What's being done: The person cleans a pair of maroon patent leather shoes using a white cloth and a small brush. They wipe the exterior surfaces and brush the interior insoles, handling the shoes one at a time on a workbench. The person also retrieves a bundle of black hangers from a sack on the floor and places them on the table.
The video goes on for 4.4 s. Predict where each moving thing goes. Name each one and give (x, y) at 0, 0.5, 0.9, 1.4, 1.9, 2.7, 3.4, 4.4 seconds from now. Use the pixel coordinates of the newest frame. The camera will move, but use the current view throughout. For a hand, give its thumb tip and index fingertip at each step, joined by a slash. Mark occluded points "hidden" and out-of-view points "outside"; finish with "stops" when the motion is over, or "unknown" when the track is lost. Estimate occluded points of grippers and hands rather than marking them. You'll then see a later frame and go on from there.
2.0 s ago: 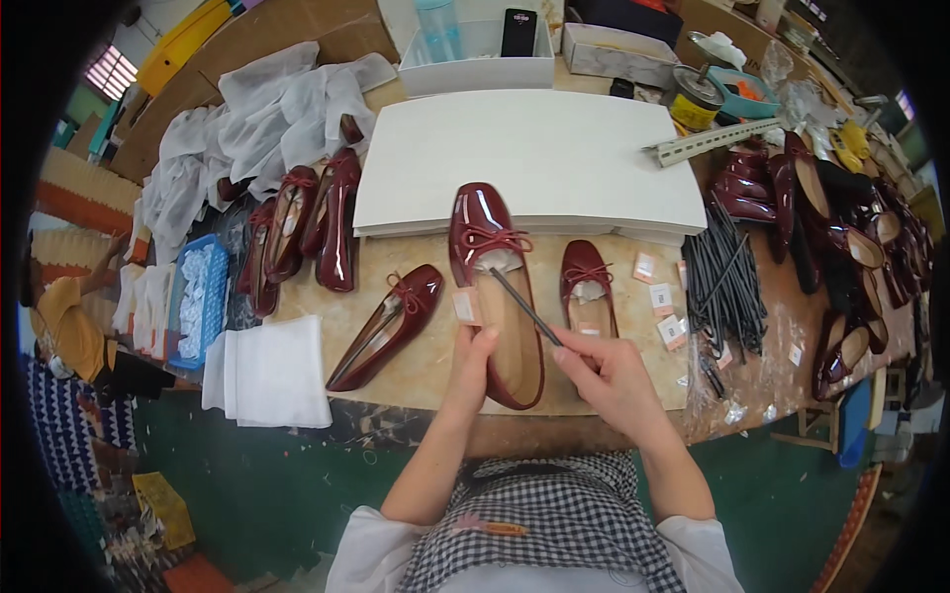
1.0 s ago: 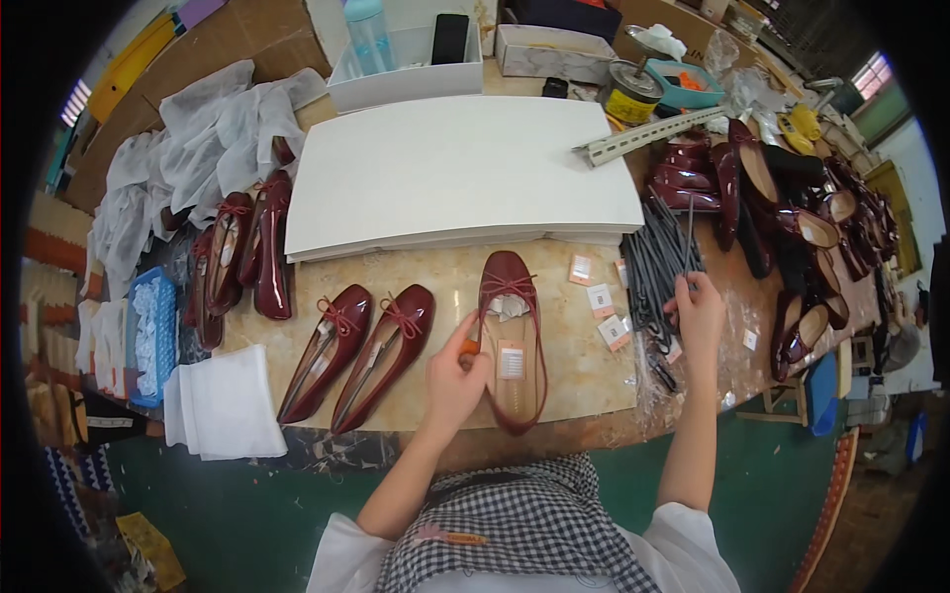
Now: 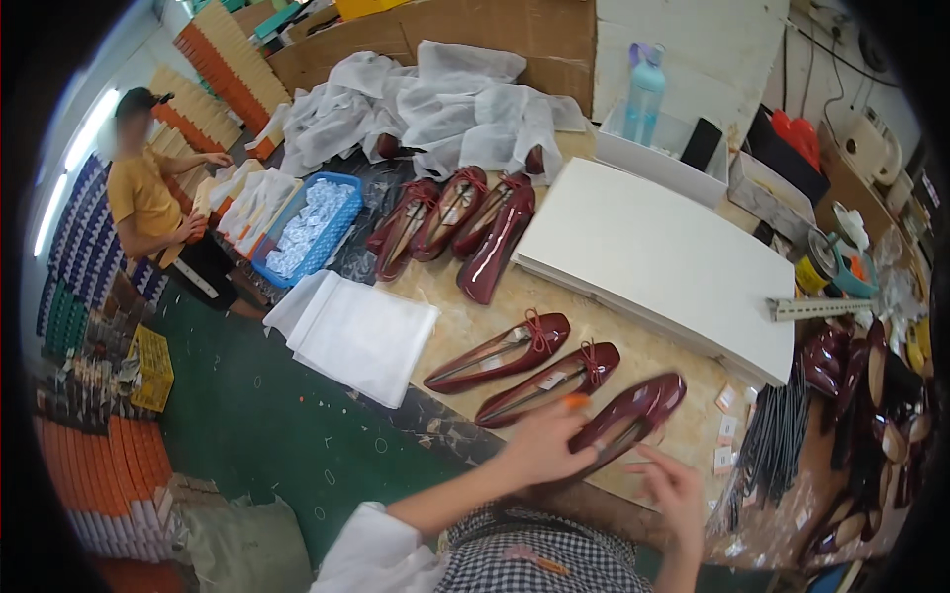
maroon patent shoe: (502, 353) (453, 208) (393, 186) (417, 210) (400, 213) stops
maroon patent shoe: (549, 385) (509, 233) (441, 214) (479, 221) stops
maroon patent shoe: (616, 427) (511, 303) (503, 237) stops
maroon patent shoe: hidden hidden hidden hidden (702, 392) (611, 387) stops
maroon patent shoe: hidden hidden hidden (809, 416) (722, 348) (631, 414) stops
maroon patent shoe: hidden hidden (828, 339) (840, 373) (775, 380) (684, 427) (699, 416) (699, 416)
white stuffing paper: hidden hidden hidden hidden hidden (672, 257) (656, 461) (693, 407)
left hand: (593, 439)/(597, 402) (471, 298)/(478, 271) (414, 191)/(412, 164) (497, 244)/(504, 221) (668, 412)/(664, 370) (676, 263)/(674, 225) (653, 452)/(671, 415) (699, 354)/(700, 319)
right hand: (660, 462)/(655, 443) (800, 379)/(805, 362) (801, 341)/(827, 330) (817, 418)/(834, 400) (708, 469)/(745, 428) (652, 500)/(664, 489) (632, 504)/(680, 445) (689, 435)/(710, 407)

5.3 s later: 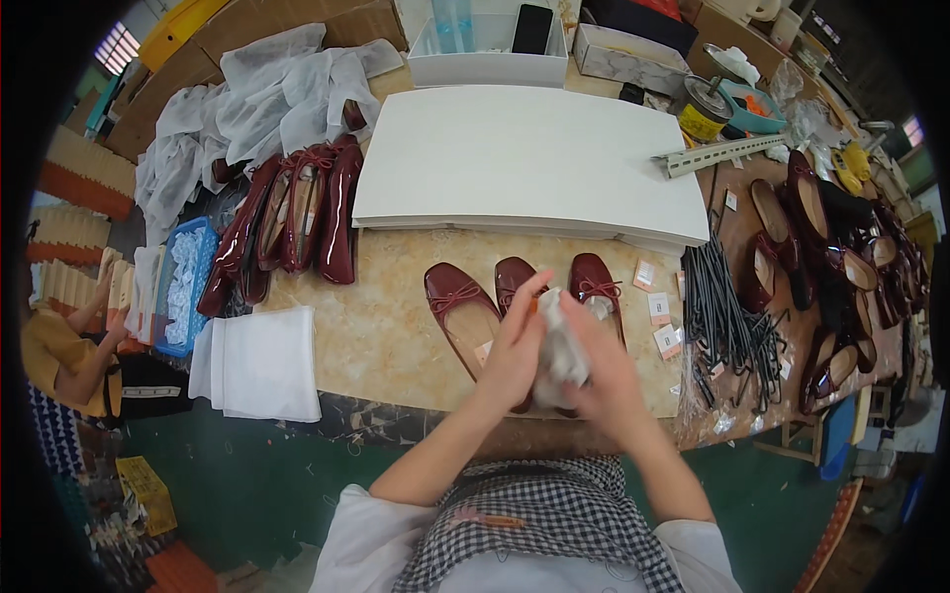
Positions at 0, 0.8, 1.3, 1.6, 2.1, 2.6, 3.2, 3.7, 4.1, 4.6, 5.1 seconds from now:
maroon patent shoe: (468, 323) (468, 323) (468, 323) (468, 323) (468, 323) (468, 323) (461, 326) (562, 357) (562, 357) (471, 331) (479, 302)
maroon patent shoe: (515, 288) (531, 318) (528, 322) (540, 321) stops
maroon patent shoe: (598, 304) (598, 304) (598, 304) (605, 330) stops
white stuffing paper: (560, 348) (656, 326) (539, 329) hidden hidden hidden hidden (540, 316) stops
white stuffing paper: hidden hidden hidden hidden (601, 298) (500, 326) (466, 314) (467, 307) (467, 307) (461, 281) (488, 253)
left hand: (547, 315)/(553, 288) (593, 378)/(552, 327) (588, 423)/(564, 372) (598, 347)/(567, 314) (611, 336)/(602, 316) (463, 310)/(466, 284) (552, 402)/(520, 359) (505, 409)/(538, 334) (406, 332)/(427, 296) (426, 343)/(476, 328) (459, 326)/(477, 287)
right hand: (564, 362)/(576, 308) (621, 317)/(613, 291) (536, 326)/(533, 284) (567, 300)/(570, 262) (648, 327)/(628, 306) (505, 356)/(497, 284) (465, 317)/(462, 285) (546, 353)/(504, 333) (671, 323)/(673, 314) (700, 312)/(711, 294) (538, 346)/(531, 319)

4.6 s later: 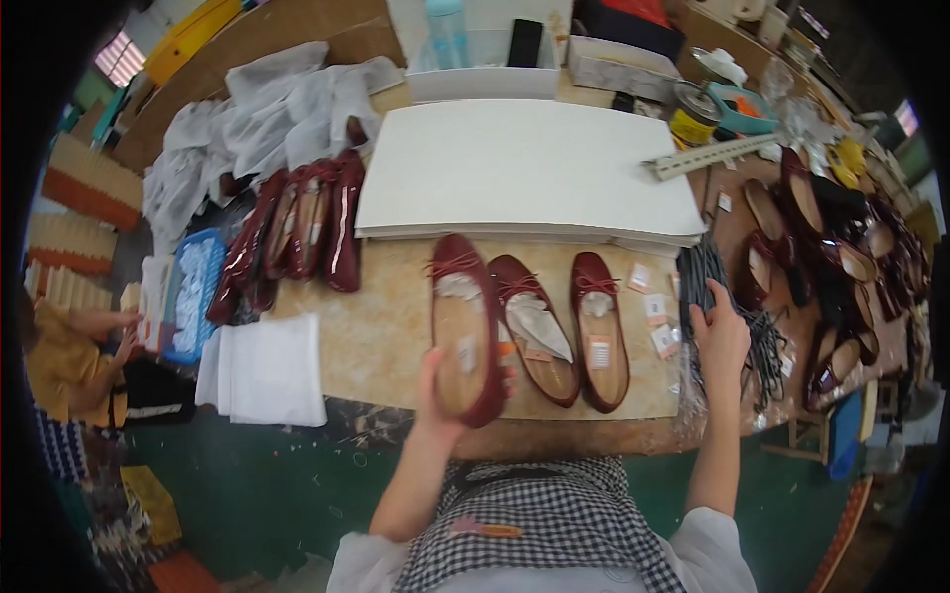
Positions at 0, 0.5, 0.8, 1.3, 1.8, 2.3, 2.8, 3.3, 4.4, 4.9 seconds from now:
maroon patent shoe: (465, 329) (472, 302) (463, 297) (371, 334) (371, 334) (371, 334) (371, 334) (371, 334) (371, 334) (278, 212)
maroon patent shoe: (534, 329) (534, 329) (534, 329) (536, 329) (486, 302) (480, 304) (478, 329) (429, 326) (429, 326) (314, 214)
maroon patent shoe: (600, 331) (600, 331) (600, 331) (600, 331) (600, 331) (600, 331) (600, 331) (571, 337) (505, 341) (345, 237)
black plastic shoe stick: hidden (504, 292) (472, 298) (363, 340) (363, 340) (363, 340) (363, 340) (363, 340) (363, 340) hidden
black plastic shoe stick: hidden hidden hidden hidden (528, 317) (506, 303) (483, 330) (422, 330) (422, 330) hidden
black plastic shoe stick: hidden hidden hidden hidden hidden hidden hidden (714, 282) (518, 345) hidden
white stuffing paper: (597, 304) (597, 304) (597, 304) (597, 304) (597, 304) (597, 304) (597, 304) (572, 309) hidden hidden
white stuffing paper: (536, 323) (536, 323) (536, 323) (536, 323) (492, 304) (486, 307) (483, 316) (431, 326) (431, 326) hidden
white stuffing paper: (457, 288) (481, 259) (465, 264) hidden hidden hidden hidden hidden hidden hidden
left hand: (425, 348)/(474, 333) (455, 328)/(473, 293) (439, 355)/(470, 323) (505, 350)/(474, 309) (471, 326)/(489, 308) (458, 326)/(480, 306) (452, 348)/(467, 335) (544, 337)/(549, 315) (494, 360)/(481, 335) (308, 253)/(306, 231)
right hand: (693, 309)/(702, 291) (530, 344)/(523, 319) (492, 339)/(499, 313) (704, 311)/(712, 315) (555, 359)/(554, 332) (527, 341)/(519, 315) (541, 343)/(538, 327) (711, 299)/(718, 296) (568, 364)/(565, 327) (649, 369)/(647, 344)

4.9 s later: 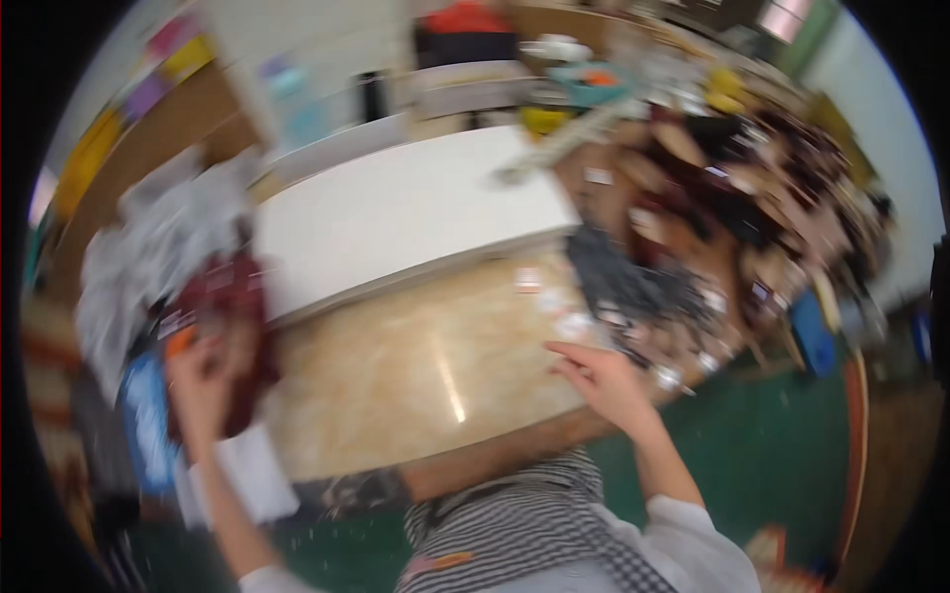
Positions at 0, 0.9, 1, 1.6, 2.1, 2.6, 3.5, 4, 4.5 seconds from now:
maroon patent shoe: (642, 227) (642, 227) (638, 213) (626, 209) (555, 195) (386, 405) (373, 402) stops
maroon patent shoe: hidden (753, 284) (753, 284) (735, 263) (722, 278) (477, 371) (442, 387) stops
maroon patent shoe: hidden (777, 276) (777, 276) (764, 280) (754, 257) (500, 301) (473, 315) (459, 322) (473, 339)
white stuffing paper: hidden hidden hidden hidden hidden hidden (476, 307) (503, 355) (470, 334)
pile of black plastic sticks: (631, 285) (618, 296) (612, 293) (622, 284) stops
left hand: (226, 364)/(218, 344) (618, 269)/(633, 235) (625, 257)/(638, 226) (603, 237)/(615, 219) (499, 288)/(514, 255) (435, 446)/(422, 420) (520, 379)/(515, 366) (478, 347)/(477, 324) (548, 404)/(534, 404)
right hand: (561, 368)/(551, 346) (670, 276)/(676, 261) (649, 277)/(652, 260) (709, 299)/(716, 291) (732, 276)/(733, 275) (509, 364)/(506, 357) (545, 342)/(532, 322) (519, 377)/(512, 336) (488, 336)/(474, 303)

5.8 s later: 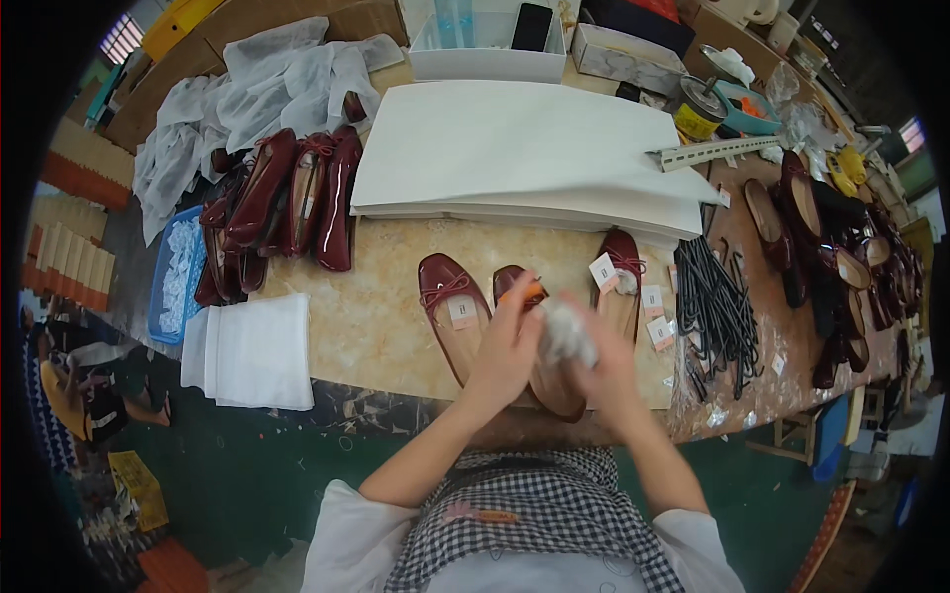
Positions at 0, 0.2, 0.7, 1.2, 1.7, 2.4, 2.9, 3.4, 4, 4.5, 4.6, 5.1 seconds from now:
maroon patent shoe: (457, 316) (457, 316) (457, 316) (457, 316) (457, 316) (456, 315) (484, 336) (490, 293) (468, 277) (453, 277) (462, 288) (386, 316)
maroon patent shoe: (531, 334) (530, 333) (527, 332) (542, 355) (542, 355) (542, 355) (542, 355) (542, 355) (542, 355) (542, 355) (542, 355) (543, 346)
black plastic shoe stick: hidden hidden hidden hidden hidden hidden hidden hidden (506, 287) (461, 286) (462, 298) (378, 320)
white stuffing paper: (564, 334) (539, 346) (526, 322) (537, 324) stops
white stuffing paper: (527, 145) (527, 145) (527, 145) (574, 156) (479, 354) (452, 305) (503, 312) (505, 253) (467, 236) hidden hidden hidden
left hand: (558, 342)/(547, 295) (582, 417)/(554, 372) (580, 417)/(546, 375) (564, 209)/(557, 195) (499, 329)/(494, 292) (532, 404)/(504, 364) (449, 351)/(478, 337) (429, 306)/(509, 309) (427, 298)/(469, 279) (428, 327)/(466, 303) (430, 327)/(475, 308) (519, 372)/(502, 332)
right hand: (553, 369)/(557, 307) (556, 343)/(541, 319) (532, 314)/(531, 278) (607, 337)/(614, 298) (510, 375)/(508, 313) (456, 327)/(451, 283) (581, 298)/(587, 258) (729, 338)/(737, 339) (533, 342)/(520, 312) (483, 332)/(487, 303) (490, 347)/(491, 316) (716, 305)/(726, 306)

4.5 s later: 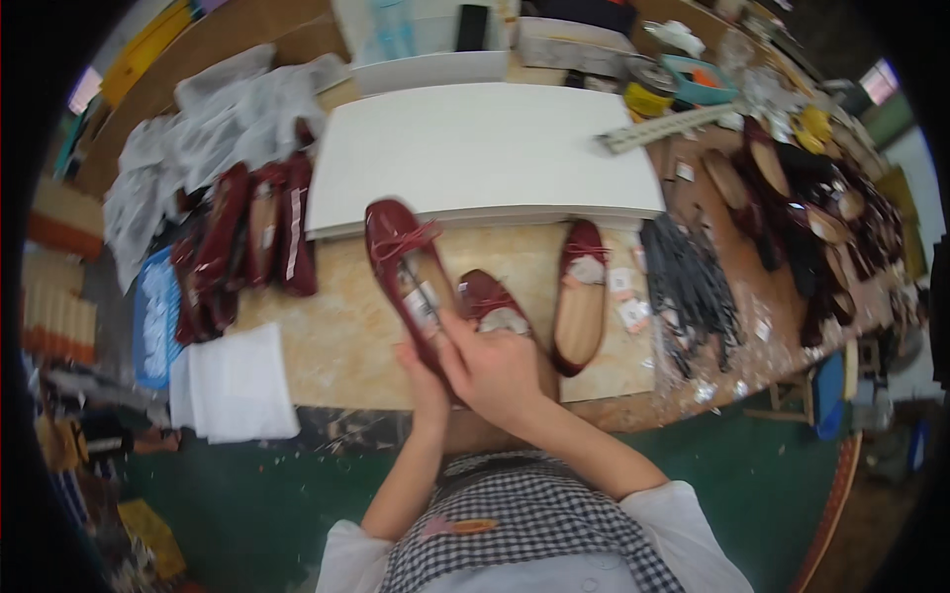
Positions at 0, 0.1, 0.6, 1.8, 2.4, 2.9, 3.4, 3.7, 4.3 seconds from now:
maroon patent shoe: (413, 289) (424, 298) (355, 336) (355, 336) (355, 336) (355, 336) (355, 336) (355, 336) (216, 206)
maroon patent shoe: (496, 314) (496, 314) (513, 345) (440, 328) (406, 331) (406, 331) (406, 331) (406, 331) (253, 202)
maroon patent shoe: (579, 296) (579, 296) (579, 296) (579, 296) (554, 317) (483, 289) (469, 298) (477, 315) (295, 214)
black plastic shoe stick: (425, 296) (427, 308) (348, 342) (348, 342) (348, 342) (348, 342) (348, 342) (348, 342) hidden
black plastic shoe stick: hidden hidden hidden (443, 332) (398, 338) (398, 338) (398, 338) (398, 338) hidden
black plastic shoe stick: hidden hidden hidden hidden hidden (513, 306) (493, 290) (481, 314) hidden
white stuffing paper: (585, 270) (585, 270) (585, 270) (585, 270) (566, 283) (485, 257) hidden hidden hidden
left hand: (393, 343)/(430, 313) (396, 342)/(440, 316) (493, 375)/(471, 336) (414, 344)/(415, 324) (521, 318)/(557, 314) (457, 310)/(469, 284) (454, 331)/(465, 295) (471, 341)/(476, 316) (248, 223)/(244, 212)
right hand: (444, 341)/(444, 311) (454, 355)/(451, 324) (688, 278)/(698, 277) (602, 311)/(596, 292) (685, 265)/(692, 269) (546, 364)/(539, 329) (508, 325)/(507, 296) (505, 350)/(499, 317) (641, 338)/(634, 315)

